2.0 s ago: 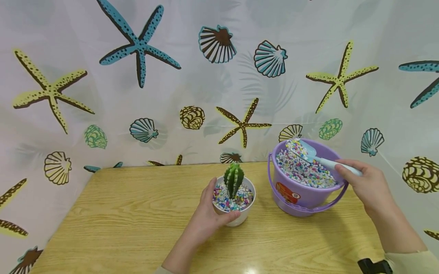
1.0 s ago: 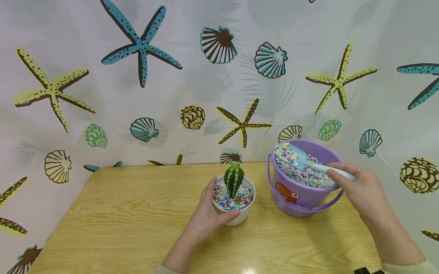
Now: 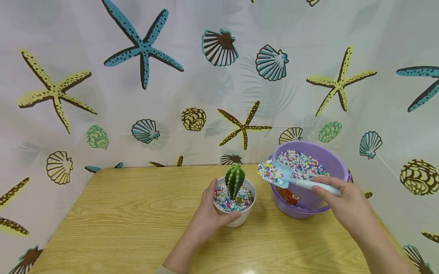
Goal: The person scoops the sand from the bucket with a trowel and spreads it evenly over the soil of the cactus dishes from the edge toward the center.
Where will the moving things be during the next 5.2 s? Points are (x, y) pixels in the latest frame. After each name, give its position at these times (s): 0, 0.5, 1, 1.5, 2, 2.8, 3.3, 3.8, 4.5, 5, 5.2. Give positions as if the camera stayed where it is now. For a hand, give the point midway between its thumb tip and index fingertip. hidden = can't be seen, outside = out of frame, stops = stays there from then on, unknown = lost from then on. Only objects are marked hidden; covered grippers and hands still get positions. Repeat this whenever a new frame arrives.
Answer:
light blue plastic trowel: (295, 181) (288, 189) (283, 192) (280, 194) (277, 195) (271, 194) (267, 193) (264, 191) stops
right hand: (291, 178) (285, 184) (281, 186) (276, 190) (273, 191) (267, 191) (263, 191) (260, 189) stops

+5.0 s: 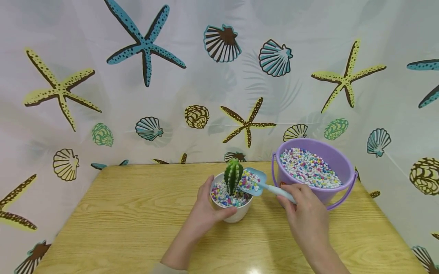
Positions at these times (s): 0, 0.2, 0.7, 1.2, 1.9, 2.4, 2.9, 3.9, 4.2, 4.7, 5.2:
light blue plastic trowel: (265, 186) (265, 186) (264, 186) (264, 185) (264, 184) (264, 182) (264, 182) (261, 184) (261, 184) (265, 180) (275, 177)
right hand: (262, 187) (262, 186) (261, 186) (261, 185) (261, 184) (260, 183) (260, 183) (255, 184) (255, 185) (259, 182) (270, 179)

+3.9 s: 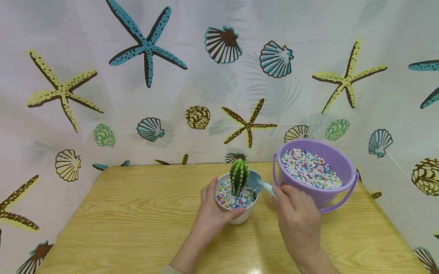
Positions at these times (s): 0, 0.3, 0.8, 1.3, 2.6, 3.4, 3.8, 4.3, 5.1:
light blue plastic trowel: (262, 184) (262, 184) (266, 181) (276, 177) (318, 160) (335, 165) (340, 167) (341, 167) (329, 167)
right hand: (256, 185) (256, 185) (260, 182) (271, 180) (311, 163) (325, 160) (330, 161) (332, 162) (318, 161)

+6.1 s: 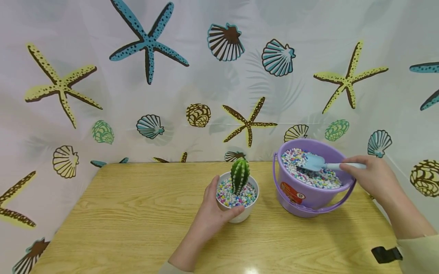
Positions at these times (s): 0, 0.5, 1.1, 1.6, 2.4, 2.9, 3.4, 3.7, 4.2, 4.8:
light blue plastic trowel: (327, 166) (329, 166) (327, 166) (322, 169) (298, 182) (289, 187) (282, 189) (280, 190) stops
right hand: (318, 161) (321, 162) (321, 161) (314, 165) (293, 176) (285, 179) (278, 182) (275, 183) stops

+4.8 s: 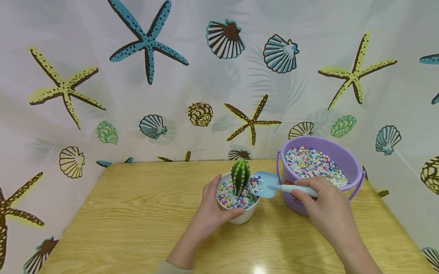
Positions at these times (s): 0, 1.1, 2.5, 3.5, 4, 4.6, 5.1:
light blue plastic trowel: (281, 187) (280, 186) (274, 181) (289, 177) (300, 172) (327, 162) (345, 160)
right hand: (274, 182) (271, 183) (267, 183) (284, 179) (294, 174) (319, 165) (334, 161)

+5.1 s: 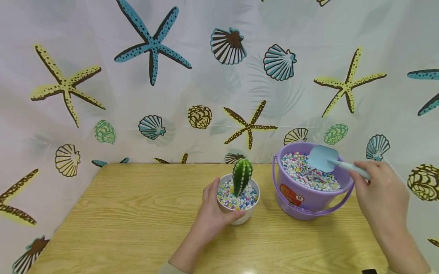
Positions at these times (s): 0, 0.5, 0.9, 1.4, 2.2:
light blue plastic trowel: (338, 163) (341, 165) (340, 168) (337, 169) (336, 175)
right hand: (328, 164) (330, 165) (329, 167) (324, 168) (319, 167)

